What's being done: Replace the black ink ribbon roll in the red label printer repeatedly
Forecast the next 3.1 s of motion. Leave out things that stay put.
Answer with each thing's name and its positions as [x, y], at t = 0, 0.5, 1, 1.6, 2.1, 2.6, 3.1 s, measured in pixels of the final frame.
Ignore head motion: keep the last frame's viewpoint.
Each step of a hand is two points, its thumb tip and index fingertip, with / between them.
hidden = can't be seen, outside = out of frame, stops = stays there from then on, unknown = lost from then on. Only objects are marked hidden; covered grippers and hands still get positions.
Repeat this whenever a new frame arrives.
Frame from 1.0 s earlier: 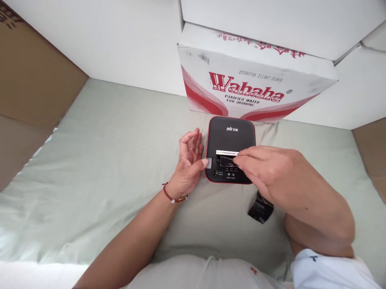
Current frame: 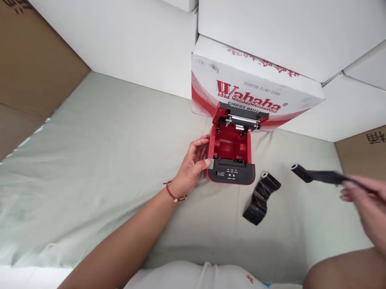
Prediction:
black ink ribbon roll: [268, 196] [285, 210] stops
black ink ribbon roll: [262, 195] [263, 193] [247, 157] [229, 150] [225, 151] [227, 153] [230, 172]
left hand: [210, 160]/[208, 142] [211, 160]/[208, 143] [211, 160]/[208, 143] [212, 161]/[208, 143] [208, 159]/[208, 144] [225, 172]/[211, 142] [225, 173]/[207, 140]

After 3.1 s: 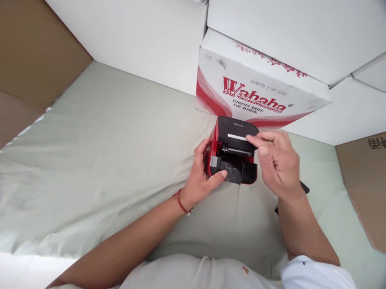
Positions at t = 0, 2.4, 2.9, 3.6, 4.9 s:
black ink ribbon roll: [303, 188] [303, 188] [292, 194] hidden [233, 146]
black ink ribbon roll: [232, 170] [277, 183] [259, 199] stops
left hand: [227, 172]/[210, 138] [216, 160]/[212, 142] [216, 159]/[212, 142] [215, 159]/[212, 142] [231, 190]/[238, 168]
right hand: [258, 150]/[243, 138] [286, 208]/[279, 191] [300, 193]/[301, 186] unknown

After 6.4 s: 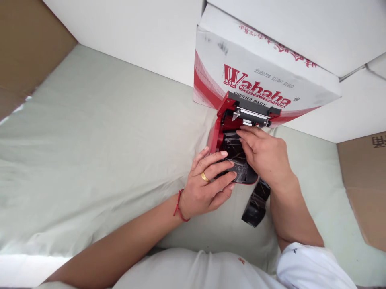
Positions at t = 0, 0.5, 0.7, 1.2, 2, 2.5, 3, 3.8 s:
black ink ribbon roll: [233, 144] [233, 143] [232, 146] [231, 149] [234, 169] [236, 170] [236, 169] [236, 166]
left hand: [231, 182]/[236, 177] [231, 183]/[236, 178] [230, 184]/[236, 178] [226, 186]/[238, 184] [227, 181]/[243, 185] [226, 183]/[238, 181] [210, 155]/[212, 133] [214, 158]/[207, 131]
right hand: [242, 138]/[234, 130] [242, 140]/[236, 126] [241, 140]/[234, 138] [287, 124]/[287, 98] [268, 157]/[241, 150] [257, 161]/[236, 163] [251, 169]/[239, 160] [246, 172]/[236, 163]

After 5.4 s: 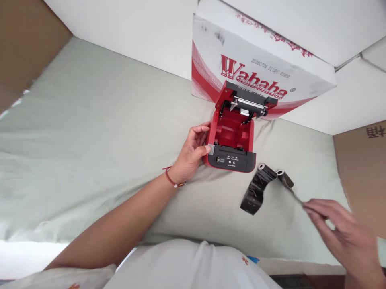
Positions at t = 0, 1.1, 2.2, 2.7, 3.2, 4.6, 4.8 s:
black ink ribbon roll: [286, 181] [277, 185] stops
black ink ribbon roll: [258, 186] [257, 152] [226, 138] [226, 138] [227, 138] [232, 157] [229, 158]
left hand: [213, 147]/[208, 131] [213, 147]/[208, 131] [211, 147]/[207, 133] [219, 173]/[230, 169] [218, 171]/[229, 170] [208, 160]/[218, 150] [199, 154]/[217, 149]
right hand: [305, 216]/[296, 208] [268, 151]/[262, 139] [240, 160]/[233, 154] [241, 172]/[235, 155] [284, 119]/[267, 101] [248, 173]/[241, 152] [243, 179]/[236, 158]

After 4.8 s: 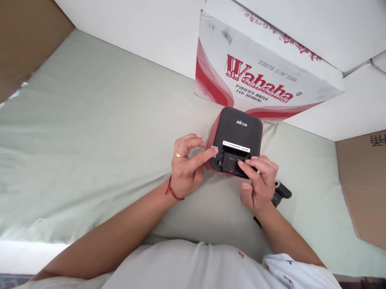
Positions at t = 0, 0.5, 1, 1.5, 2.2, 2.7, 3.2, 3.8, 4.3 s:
black ink ribbon roll: [281, 193] [281, 193] [281, 193] [281, 193] [281, 193] [274, 199] [279, 225] [237, 138] [230, 143]
black ink ribbon roll: [233, 164] [231, 164] [225, 145] [228, 140] [276, 169] [246, 203] stops
left hand: [201, 156]/[219, 152] [202, 148]/[216, 156] [203, 151]/[218, 154] [198, 153]/[215, 145] [199, 156]/[211, 144] [200, 156]/[211, 144] [202, 156]/[211, 145] [200, 157]/[211, 145] [199, 157]/[211, 147]
right hand: [245, 184]/[239, 162] [244, 179]/[238, 162] [243, 165]/[247, 147] [258, 149]/[255, 145] [298, 183]/[298, 179] [286, 190]/[284, 186] [285, 223]/[270, 210] [244, 137]/[237, 125] [244, 159]/[234, 152]

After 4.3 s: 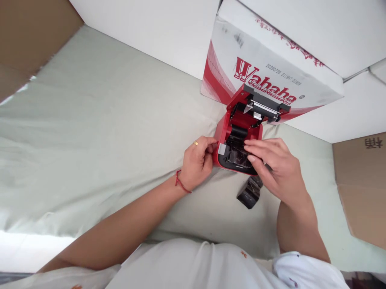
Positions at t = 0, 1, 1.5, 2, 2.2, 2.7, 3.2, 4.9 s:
black ink ribbon roll: [239, 141] [239, 142] [238, 142] [241, 161] [239, 160] [239, 161] [242, 160] [307, 183]
left hand: [204, 155]/[217, 145] [226, 176]/[242, 171] [227, 171]/[248, 173] [231, 176]/[247, 175] [230, 176]/[247, 175] [216, 155]/[224, 138] [221, 148]/[217, 120] [181, 202]/[196, 189]
right hand: [250, 157]/[240, 150] [258, 171]/[251, 168] [290, 123]/[285, 100] [258, 152]/[247, 145] [250, 162]/[245, 148] [249, 164]/[244, 151] [248, 172]/[251, 157] [318, 203]/[314, 193]

